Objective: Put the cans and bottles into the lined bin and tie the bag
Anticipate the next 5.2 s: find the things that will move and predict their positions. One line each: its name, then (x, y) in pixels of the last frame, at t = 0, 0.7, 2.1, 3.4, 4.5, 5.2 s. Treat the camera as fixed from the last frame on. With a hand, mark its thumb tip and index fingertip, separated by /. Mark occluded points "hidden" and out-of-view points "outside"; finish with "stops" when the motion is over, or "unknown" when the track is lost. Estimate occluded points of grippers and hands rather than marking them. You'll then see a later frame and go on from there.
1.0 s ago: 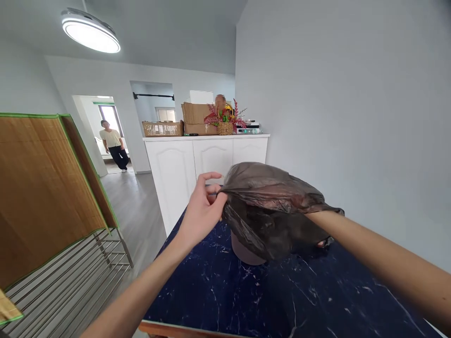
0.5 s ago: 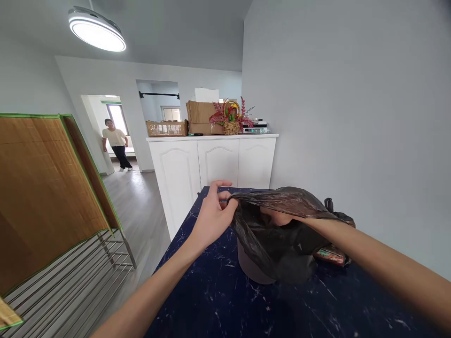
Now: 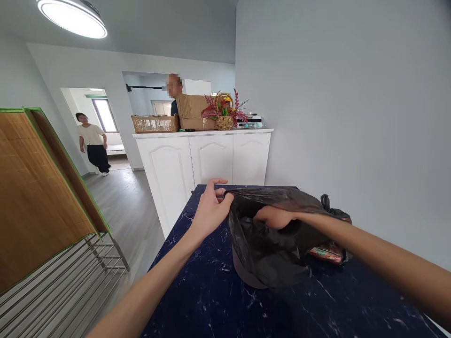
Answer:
grey plastic bin: (262, 258) (262, 258) (261, 247) hidden (439, 315) (439, 315)
black bin liner: (271, 233) (262, 224) (263, 225) hidden outside outside
left hand: (233, 195)/(228, 183) (231, 210)/(225, 205) (206, 270)/(208, 254) (200, 288)/(202, 270) (200, 303)/(204, 277) (200, 302)/(203, 278)
right hand: (246, 222)/(242, 219) (287, 189)/(267, 196) (296, 242)/(281, 221) unknown

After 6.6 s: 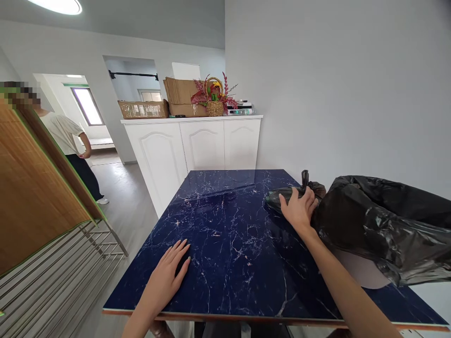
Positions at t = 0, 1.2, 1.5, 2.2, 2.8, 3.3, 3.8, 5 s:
black plastic bag: (292, 200) (227, 227) (234, 226) (227, 223) (232, 231) (229, 252) (228, 253) (238, 257)
orange soda can: hidden hidden hidden (220, 243) (220, 243) (220, 243) (218, 242) (209, 243)
left hand: (189, 261)/(192, 246) (200, 233)/(206, 222) (227, 221)/(229, 215) (200, 203)/(196, 194) (224, 236)/(221, 243) (204, 253)/(204, 247) (210, 249)/(216, 237) (204, 253)/(198, 222)
right hand: (283, 196)/(293, 189) (242, 227)/(235, 218) (240, 231)/(235, 222) (259, 231)/(251, 231) (247, 249)/(233, 244) (235, 254)/(227, 246) (231, 242)/(229, 237) (263, 263)/(257, 257)

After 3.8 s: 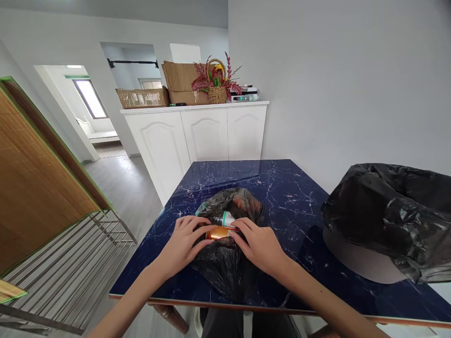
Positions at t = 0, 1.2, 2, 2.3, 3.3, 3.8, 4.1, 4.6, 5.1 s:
black plastic bag: (228, 244) (240, 248) (234, 244) (235, 245) (242, 247) (242, 247) (231, 244) (232, 243) (236, 242)
orange soda can: (219, 233) (207, 235) (167, 210) stops
clear bottle with teal cap: (227, 219) (227, 219) (227, 219) (227, 219) (236, 223) (217, 231) (141, 220) (145, 224) (149, 216)
left hand: (211, 240)/(216, 228) (204, 244)/(197, 213) (174, 209)/(159, 193) (171, 209)/(158, 197) (209, 225)/(200, 206) (189, 214)/(201, 208) (115, 200)/(126, 197) (142, 204)/(141, 199) (150, 205)/(132, 194)
right hand: (232, 233)/(230, 228) (266, 254)/(259, 248) (265, 255)/(258, 248) (266, 255)/(257, 247) (251, 233)/(249, 217) (249, 243)/(239, 223) (249, 237)/(244, 221) (249, 222)/(242, 216) (249, 217)/(248, 212)

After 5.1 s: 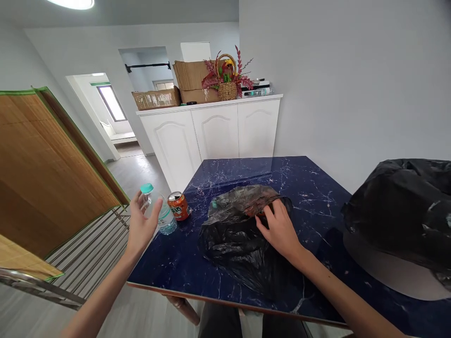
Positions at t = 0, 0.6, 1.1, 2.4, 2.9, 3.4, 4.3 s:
black plastic bag: (245, 239) (246, 240) (251, 247) hidden (247, 244) (253, 250) (259, 255)
orange soda can: (259, 207) (256, 211) (260, 228) (149, 241) (151, 238) stops
clear bottle with teal cap: (225, 201) (225, 201) (225, 201) hidden hidden hidden (195, 185)
left hand: (161, 200)/(144, 190) (173, 212)/(158, 204) (172, 236)/(167, 227) (157, 232)/(146, 226) (168, 261)/(158, 250) (222, 231)/(222, 212) (239, 226)/(238, 212)
right hand: (258, 215)/(258, 210) (261, 217)/(256, 209) (258, 239)/(259, 225) unknown

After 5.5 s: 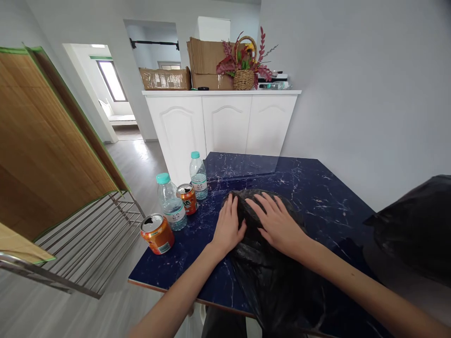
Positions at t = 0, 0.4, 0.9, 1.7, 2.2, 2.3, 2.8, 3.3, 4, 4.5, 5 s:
black plastic bag: (271, 257) (281, 258) (281, 269) (258, 274) (260, 269) (265, 266) (274, 252) (276, 248) (276, 236) (266, 230) (270, 234)
left hand: (244, 220)/(240, 197) (238, 216)/(232, 189) (230, 288)/(250, 282) (233, 256)/(235, 256) (260, 257)/(258, 230) (270, 265)/(270, 236) (259, 289)/(272, 256) (215, 273)/(231, 264) (288, 248)/(287, 224) (244, 219)/(246, 206) (220, 248)/(217, 222)
right hand: (263, 223)/(246, 201) (318, 233)/(294, 203) outside/(258, 316) (282, 271)/(267, 258) (266, 242)/(260, 220) (269, 234)/(265, 215) (293, 244)/(288, 222) (330, 298)/(310, 255) (293, 246)/(284, 220) (293, 236)/(286, 219) (245, 264)/(242, 227)

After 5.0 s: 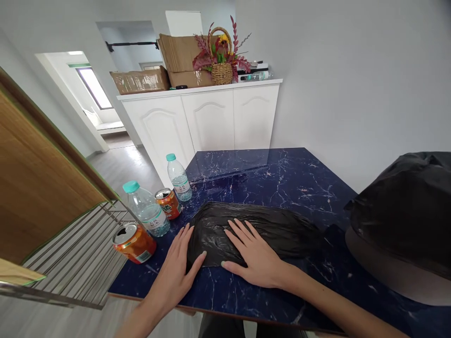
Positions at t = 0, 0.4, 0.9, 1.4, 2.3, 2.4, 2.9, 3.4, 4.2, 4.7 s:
black plastic bag: (250, 233) (244, 246) (240, 250) (243, 264) (265, 244) (266, 244) (272, 248) (277, 250) (271, 240) (282, 246)
left hand: (201, 253)/(195, 226) (175, 279)/(180, 253) (169, 297)/(180, 284) unknown
right hand: (224, 267)/(223, 228) (223, 295)/(218, 247) (186, 306)/(184, 293) (230, 283)/(241, 290) (267, 249)/(270, 225) (269, 251)/(271, 227) (282, 298)/(259, 275) (293, 270)/(294, 235) (275, 263)/(268, 234) (321, 268)/(311, 239)

